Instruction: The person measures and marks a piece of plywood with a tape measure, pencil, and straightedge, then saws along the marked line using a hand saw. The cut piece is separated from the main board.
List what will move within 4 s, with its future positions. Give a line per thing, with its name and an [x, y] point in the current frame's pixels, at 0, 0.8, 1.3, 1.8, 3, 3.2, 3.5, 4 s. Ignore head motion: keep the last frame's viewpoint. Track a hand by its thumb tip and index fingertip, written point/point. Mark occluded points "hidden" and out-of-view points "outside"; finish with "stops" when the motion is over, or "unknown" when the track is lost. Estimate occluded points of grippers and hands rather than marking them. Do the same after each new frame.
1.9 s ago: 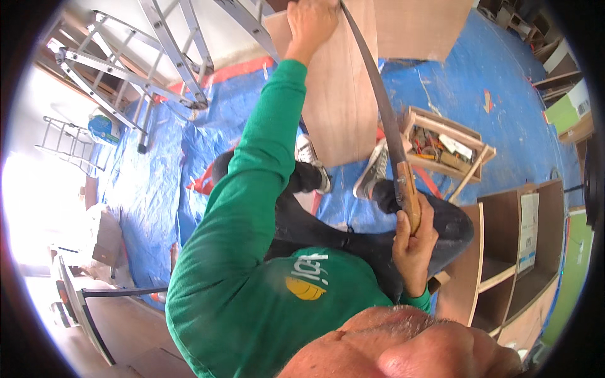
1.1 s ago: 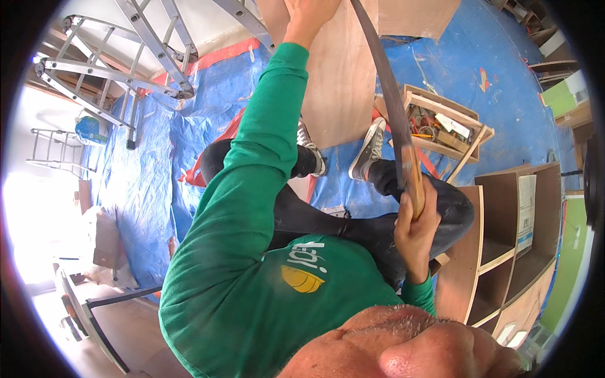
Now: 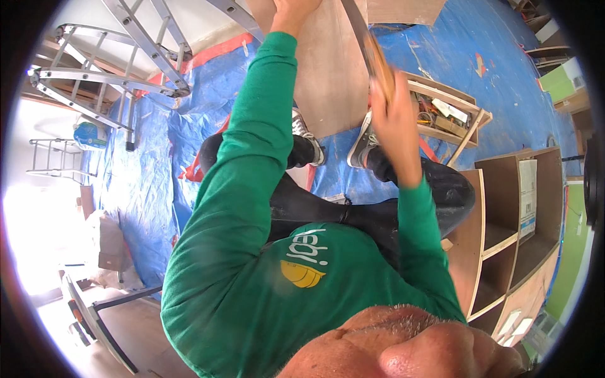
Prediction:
hand saw with wooden handle: [364, 38] [388, 90] [369, 35] [367, 28] [378, 51] [376, 42] [396, 102] [383, 84]
plywood board: [331, 61] [331, 67] [331, 69] [330, 70] [336, 74] [331, 72] [335, 71] [331, 68]
right hand: [378, 93]/[386, 77] [395, 157]/[407, 139] [373, 68]/[382, 53] [365, 38]/[374, 27] [389, 90]/[398, 76] [376, 67]/[385, 54] [403, 151]/[412, 135] [394, 148]/[404, 129]

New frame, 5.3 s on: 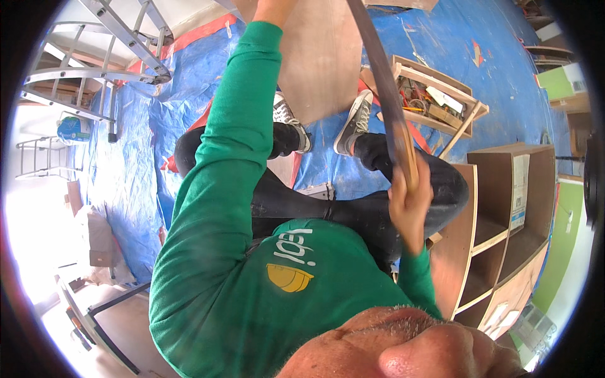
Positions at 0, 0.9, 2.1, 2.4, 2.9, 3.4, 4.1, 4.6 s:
hand saw with wooden handle: [386, 85] [369, 20] [379, 58] [373, 23] [361, 15] [369, 42] outside outside
plywood board: [321, 51] [327, 57] [325, 57] [324, 56] [317, 57] [326, 56] [293, 45] [312, 49]
right hand: [394, 160]/[406, 140] [378, 58]/[389, 46] [386, 112]/[397, 96] [371, 57]/[382, 43] [359, 31]/[369, 18] [380, 87]/[393, 69] [333, 1]/outside [347, 5]/[360, 6]

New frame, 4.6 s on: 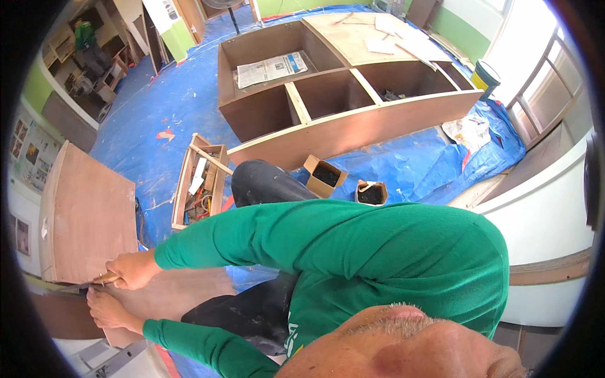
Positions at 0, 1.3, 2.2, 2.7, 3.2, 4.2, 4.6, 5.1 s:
plywood board: [165, 298] [154, 294] [150, 297] stops
left hand: [91, 288]/[90, 293] [79, 276]/[77, 278] [81, 279]/[80, 279] stops
right hand: [121, 286]/[122, 276] [154, 274]/[163, 276] [224, 275]/[213, 267] [230, 272]/[223, 266] [235, 271]/[230, 266] [240, 275]/[231, 269] stops

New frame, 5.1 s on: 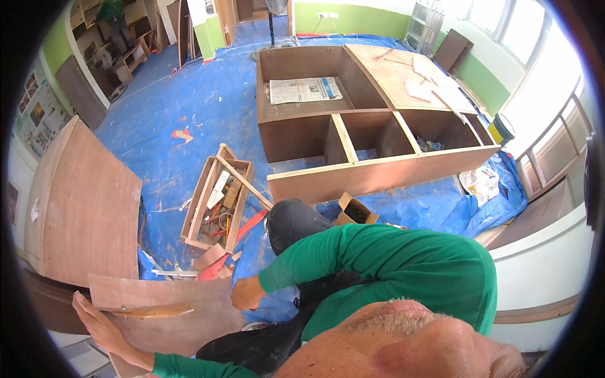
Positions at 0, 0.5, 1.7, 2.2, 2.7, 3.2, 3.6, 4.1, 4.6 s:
left hand: [80, 298]/[75, 292] [80, 297]/[76, 293] [81, 299]/[77, 294] [82, 297]/[76, 292] [81, 297]/[77, 293] [80, 297]/[75, 292] [70, 290]/[66, 284] [66, 290]/[61, 299] [73, 297]/[73, 299]
right hand: [256, 306]/[248, 300] [258, 306]/[253, 301] [262, 308]/[253, 301] [261, 304]/[252, 297] [262, 304]/[253, 297] [256, 305]/[251, 301] [234, 296]/[230, 293] [233, 288]/[228, 280] [221, 285]/[208, 271]

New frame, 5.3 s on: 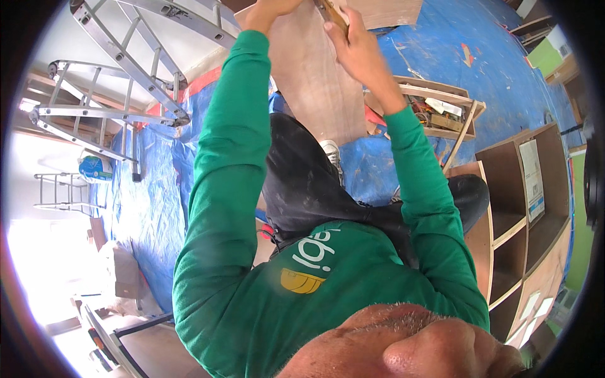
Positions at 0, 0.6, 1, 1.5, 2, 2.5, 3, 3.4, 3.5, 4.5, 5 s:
hand saw with wooden handle: [327, 9] [349, 61] [351, 68] [335, 45] [343, 57] [351, 68] [365, 95] [340, 57] [351, 74] [344, 68] [341, 64]
plywood board: [317, 71] [323, 78] [321, 82] [317, 83] [321, 86] [326, 86] [323, 87] [321, 87] [321, 88] [320, 85] [325, 86]
right hand: [328, 25]/[342, 10] [371, 107]/[371, 75] [376, 112]/[374, 83] [341, 44]/[341, 22] [339, 32]/[340, 9] [373, 105]/[376, 77] [388, 147]/[391, 117] [354, 68]/[355, 45] [376, 122]/[377, 95] [337, 36]/[338, 14] [362, 94]/[364, 67]

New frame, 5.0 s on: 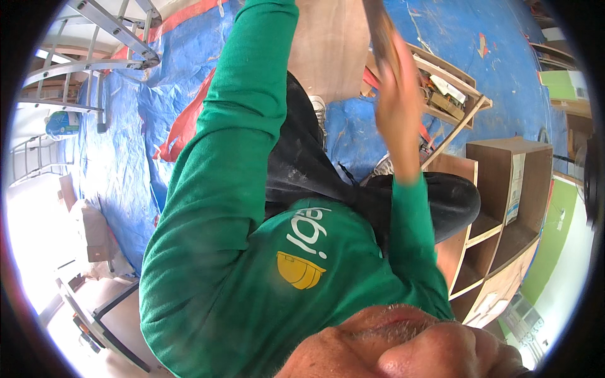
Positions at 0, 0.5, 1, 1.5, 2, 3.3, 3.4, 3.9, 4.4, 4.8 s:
hand saw with wooden handle: [379, 26] [398, 75] [381, 37] [377, 6] hidden [376, 9] [375, 16] [379, 4] [376, 21] [395, 82]
right hand: [385, 66]/[396, 34] [407, 146]/[419, 115] [390, 93]/[401, 62] [383, 16]/outside outside [377, 17]/outside [381, 37]/[389, 9] [378, 4]/outside [380, 42]/[391, 14] [409, 152]/[422, 120]

